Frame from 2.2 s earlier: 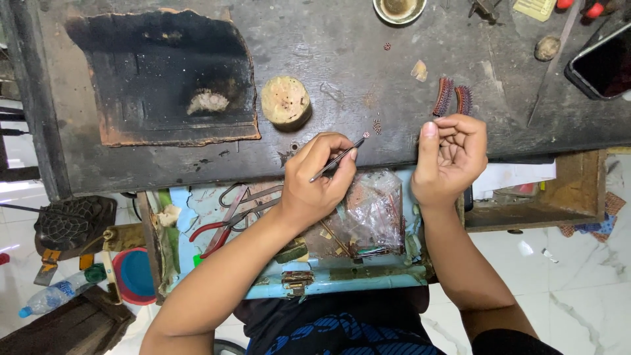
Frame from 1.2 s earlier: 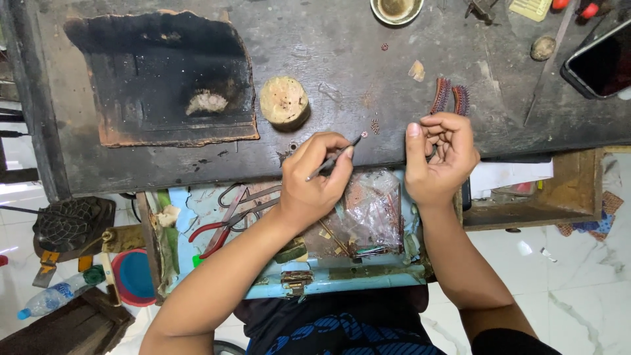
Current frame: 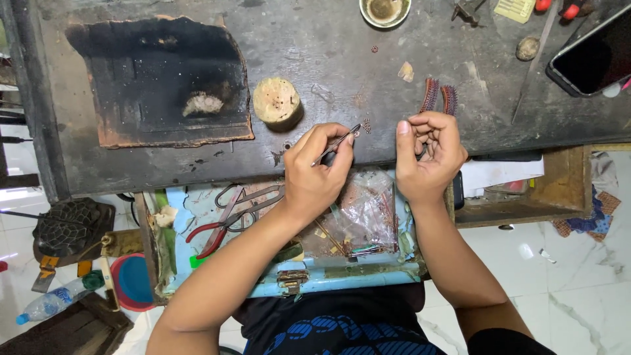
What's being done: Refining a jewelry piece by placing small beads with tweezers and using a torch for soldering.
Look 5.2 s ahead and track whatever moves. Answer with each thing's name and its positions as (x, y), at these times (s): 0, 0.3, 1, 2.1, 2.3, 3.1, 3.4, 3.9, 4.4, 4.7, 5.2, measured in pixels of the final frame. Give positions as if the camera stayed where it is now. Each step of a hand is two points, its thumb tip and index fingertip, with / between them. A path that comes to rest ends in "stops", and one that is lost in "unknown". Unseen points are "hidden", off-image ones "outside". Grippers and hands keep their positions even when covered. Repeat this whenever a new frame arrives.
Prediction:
metal tweezers: (335, 146) (337, 145) (279, 184) (282, 209) (282, 208) (282, 200) (281, 198) (274, 187) (309, 163) (322, 156) (326, 155)
left hand: (348, 135)/(348, 135) (349, 134)/(350, 133) (297, 185)/(301, 179) (313, 211)/(297, 202) (313, 209)/(299, 202) (316, 202)/(302, 193) (314, 200)/(300, 194) (311, 177)/(292, 185) (329, 146)/(323, 161) (337, 139)/(332, 152) (340, 139)/(335, 153)
right hand: (408, 119)/(413, 120) (407, 120)/(413, 121) (339, 200)/(353, 185) (346, 201)/(378, 199) (346, 201)/(379, 201) (343, 199)/(376, 195) (349, 197)/(381, 195) (384, 159)/(406, 156) (363, 141)/(385, 125) (365, 138)/(383, 122) (367, 134)/(381, 121)

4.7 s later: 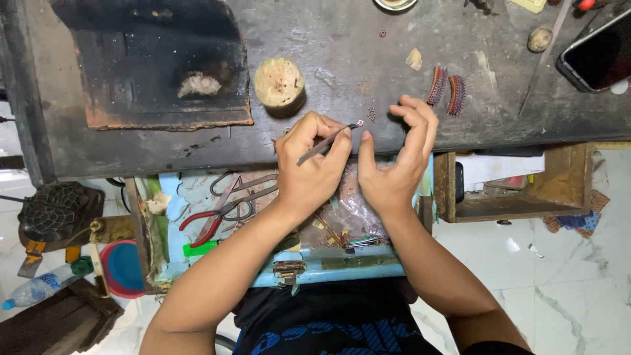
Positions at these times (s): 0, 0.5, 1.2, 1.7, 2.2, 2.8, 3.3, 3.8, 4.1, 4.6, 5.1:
metal tweezers: (325, 145) (329, 144) (330, 144) (331, 143) (338, 147) (344, 143) (329, 170) (322, 166) (335, 165) (342, 170) (335, 171)
left hand: (341, 128)/(336, 141) (344, 128)/(339, 142) (345, 127)/(339, 143) (345, 126)/(341, 141) (352, 131)/(345, 146) (356, 131)/(348, 140) (343, 149)/(337, 154) (315, 181)/(324, 175) (326, 180)/(334, 173) (331, 185)/(340, 177) (324, 190)/(333, 183)
right hand: (370, 127)/(390, 111) (372, 123)/(388, 109) (370, 119)/(390, 109) (370, 118)/(390, 109) (372, 119)/(391, 110) (377, 116)/(391, 110) (385, 124)/(372, 118) (381, 133)/(363, 121) (386, 135)/(366, 132) (396, 131)/(386, 124) (385, 134)/(369, 128)

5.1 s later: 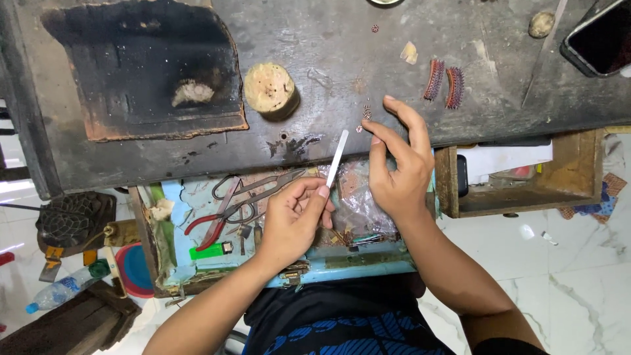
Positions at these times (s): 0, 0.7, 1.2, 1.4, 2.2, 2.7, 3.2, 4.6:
metal tweezers: (333, 171) (337, 172) (349, 163) (350, 168) (341, 181) (348, 188) (345, 171) (340, 163)
left hand: (323, 190)/(332, 183) (330, 190)/(338, 184) (342, 185)/(350, 178) (343, 189)/(352, 181) (333, 201)/(342, 194) (341, 207)/(348, 200) (336, 192)/(345, 186) (331, 186)/(339, 179)
right hand: (381, 132)/(364, 127) (387, 132)/(369, 135) (410, 128)/(397, 125) (410, 127)/(398, 124) (397, 135)/(381, 139) (404, 128)/(391, 135) (403, 127)/(391, 133) (396, 128)/(385, 128)

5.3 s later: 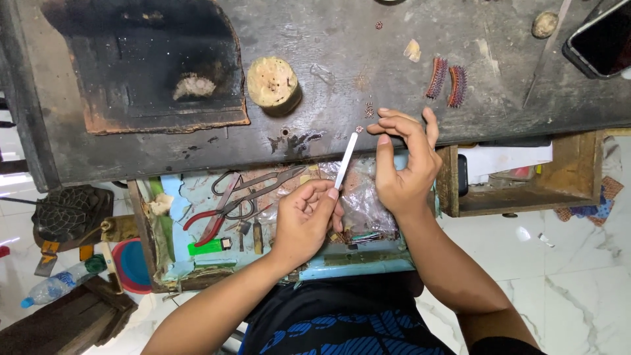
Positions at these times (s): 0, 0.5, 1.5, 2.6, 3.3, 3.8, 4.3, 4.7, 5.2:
metal tweezers: (342, 173) (347, 164) (334, 171) (303, 226) hidden hidden hidden hidden hidden
tiny copper beaded ring: (359, 129) (359, 129) (359, 129) (363, 139) (364, 155) (329, 204) (320, 215) (315, 224) (316, 233)
left hand: (334, 192)/(342, 186) (339, 185)/(348, 177) (326, 194)/(335, 185) (291, 234)/(297, 221) (333, 213)/(337, 188) (279, 204)/(320, 174) (270, 227)/(306, 187) (265, 253)/(298, 201) (259, 266)/(298, 213)
right hand: (386, 132)/(379, 129) (393, 129)/(387, 127) (388, 132)/(386, 125) (365, 157)/(366, 121) (362, 158)/(359, 129) (325, 208)/(325, 185) (319, 215)/(321, 198) (317, 228)/(324, 207) (316, 235)/(318, 218)

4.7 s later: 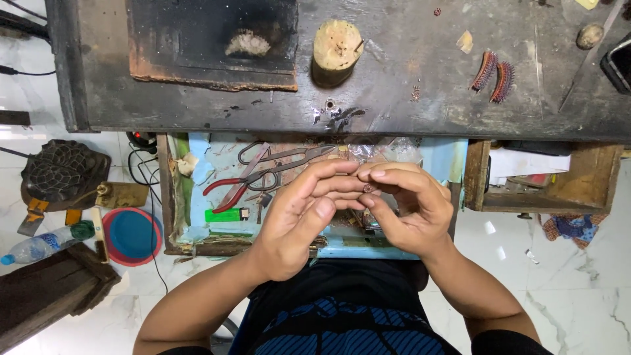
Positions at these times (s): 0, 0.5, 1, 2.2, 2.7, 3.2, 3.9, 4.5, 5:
tiny copper beaded ring: (368, 188) (370, 196) (373, 195) (443, 179) (442, 180) (419, 178) (391, 171) (409, 172) (420, 168)
small round white cup: hidden hidden hidden outside hidden hidden (314, 104) stops
left hand: (327, 204)/(354, 162) (327, 213)/(356, 173) (329, 208)/(359, 171) (441, 6)/outside unknown
right hand: (364, 195)/(375, 174) (363, 200)/(368, 184) (367, 201)/(375, 184) (438, 184)/(446, 168) (443, 187)/(443, 172) (420, 184)/(421, 174) (393, 178)/(394, 167) (410, 177)/(412, 166) (420, 179)/(424, 161)

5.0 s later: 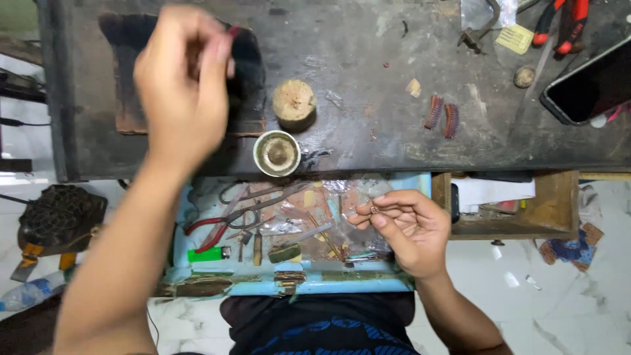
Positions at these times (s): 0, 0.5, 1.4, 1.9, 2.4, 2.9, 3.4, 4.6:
tiny copper beaded ring: (374, 209) (320, 163) (323, 155) (317, 155) (315, 156) (313, 161) stops
thin red-handled applicator: (232, 35) (219, 158) (243, 152) (246, 152) (241, 155) (258, 161) (257, 162) (243, 159)
left hand: (222, 40)/(225, 50) (225, 159)/(231, 157) (248, 153)/(250, 155) (250, 153)/(252, 156) (249, 157)/(252, 158) (259, 167)/(263, 163) (259, 167)/(264, 163) (252, 161)/(256, 159)
right hand: (374, 219)/(377, 203) (321, 171)/(326, 157) (323, 161)/(327, 147) (315, 161)/(318, 147) (314, 163)/(317, 149) (311, 167)/(314, 154) stops

